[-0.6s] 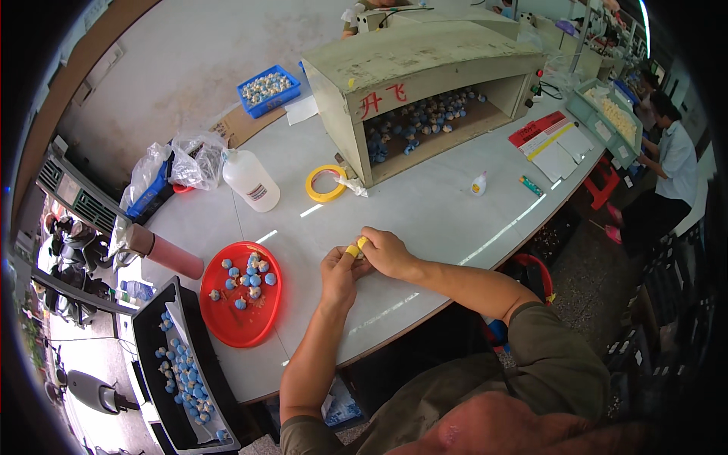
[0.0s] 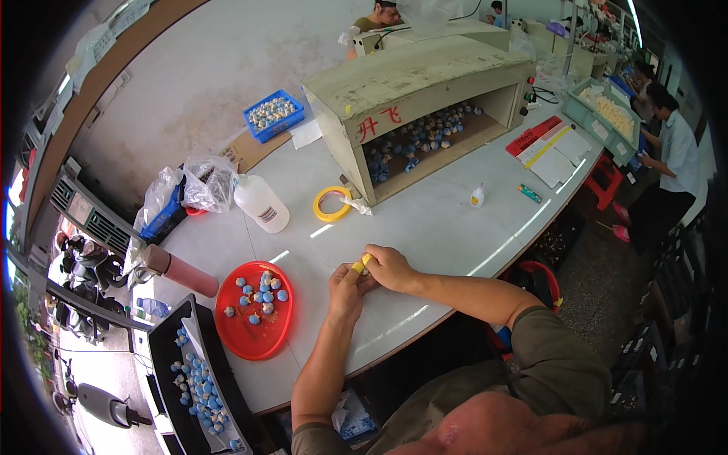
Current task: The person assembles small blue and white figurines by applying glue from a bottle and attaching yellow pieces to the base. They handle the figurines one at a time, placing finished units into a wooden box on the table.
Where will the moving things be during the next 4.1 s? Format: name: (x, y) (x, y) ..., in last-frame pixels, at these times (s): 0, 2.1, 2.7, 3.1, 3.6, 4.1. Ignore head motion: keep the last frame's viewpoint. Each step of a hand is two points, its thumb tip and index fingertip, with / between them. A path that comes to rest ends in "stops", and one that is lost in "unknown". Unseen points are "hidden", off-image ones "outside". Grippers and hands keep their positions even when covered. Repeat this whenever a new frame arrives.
left hand: (356, 264)/(362, 266) (358, 263)/(364, 264) (359, 260)/(363, 261) (356, 257)/(354, 253) (363, 265)/(364, 262) (364, 267)/(364, 262)

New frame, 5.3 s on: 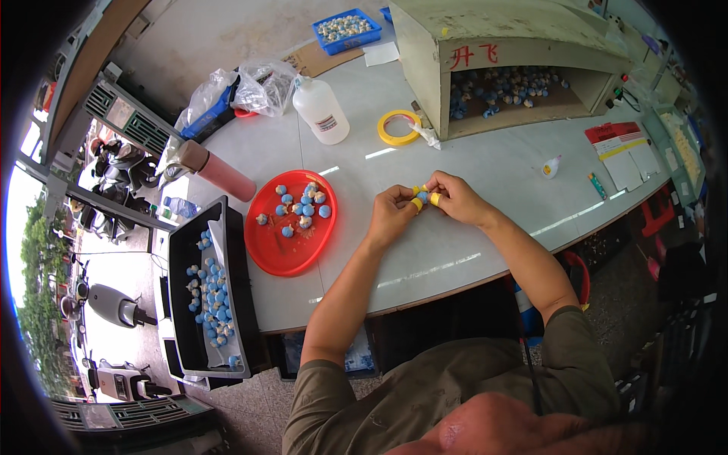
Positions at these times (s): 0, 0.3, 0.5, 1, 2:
left hand: (419, 200)/(418, 195) (420, 202)/(419, 198) (420, 203)/(419, 198) (416, 198)/(417, 192) (306, 190)/(316, 173)
right hand: (432, 198)/(428, 193) (431, 200)/(430, 195) (431, 199)/(429, 194) (431, 197)/(428, 193) (476, 128)/(478, 121)

